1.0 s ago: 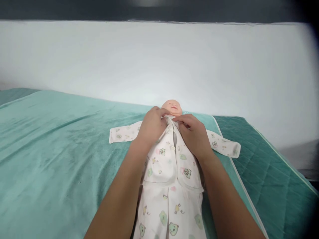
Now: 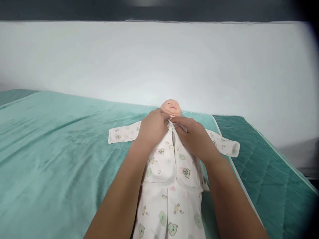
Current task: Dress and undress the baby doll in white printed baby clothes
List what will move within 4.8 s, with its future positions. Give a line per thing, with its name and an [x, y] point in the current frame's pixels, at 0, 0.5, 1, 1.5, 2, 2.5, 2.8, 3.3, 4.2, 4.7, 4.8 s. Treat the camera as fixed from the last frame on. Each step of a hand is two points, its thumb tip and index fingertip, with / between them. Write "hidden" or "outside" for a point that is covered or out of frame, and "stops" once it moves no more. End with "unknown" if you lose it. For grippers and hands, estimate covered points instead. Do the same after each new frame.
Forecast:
left hand: [164, 120]/[172, 120] [170, 128]/[171, 132] [175, 128]/[175, 131] [171, 128]/[171, 129] [174, 130]/[175, 131] [176, 132]/[174, 127] [172, 134]/[172, 126] [171, 132]/[172, 127] [175, 119]/[174, 122] [172, 122]/[174, 121] [170, 122]/[172, 120]
right hand: [179, 124]/[170, 125] [176, 132]/[178, 136] [179, 127]/[177, 130] [179, 134]/[176, 132] [178, 134]/[176, 129] [173, 137]/[174, 133] [172, 139]/[173, 131] [176, 133]/[174, 130] [182, 127]/[177, 122] [177, 126]/[171, 119] [175, 124]/[169, 118]

